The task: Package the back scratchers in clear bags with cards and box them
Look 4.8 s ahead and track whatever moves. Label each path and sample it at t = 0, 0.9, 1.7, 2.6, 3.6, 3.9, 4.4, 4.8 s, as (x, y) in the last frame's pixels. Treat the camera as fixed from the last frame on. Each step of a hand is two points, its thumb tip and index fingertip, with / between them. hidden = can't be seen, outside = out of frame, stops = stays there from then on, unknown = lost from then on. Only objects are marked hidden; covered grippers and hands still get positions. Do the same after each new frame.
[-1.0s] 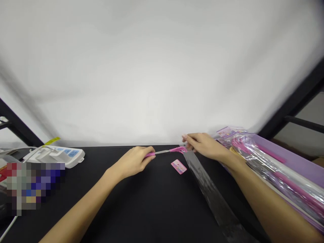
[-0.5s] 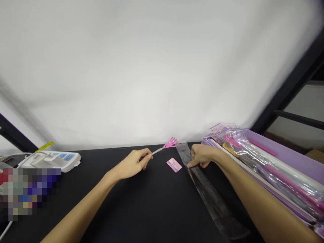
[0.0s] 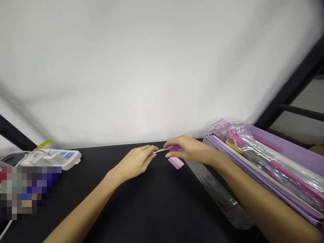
pink telescopic back scratcher: (159, 151) (126, 140) (129, 143) (153, 146) (122, 132) (131, 141) (158, 140) (158, 145)
left hand: (158, 156)/(162, 154) (139, 138)/(137, 139) (149, 140)/(147, 142) (154, 149)/(154, 152) (103, 127)/(105, 131) (134, 138)/(136, 140) (138, 141)/(138, 143) (143, 145)/(146, 145)
right hand: (166, 156)/(166, 152) (173, 138)/(184, 142) (176, 138)/(182, 142) (166, 145)/(169, 147) (194, 133)/(202, 139) (175, 140)/(178, 142) (179, 135)/(182, 138) (167, 141)/(171, 143)

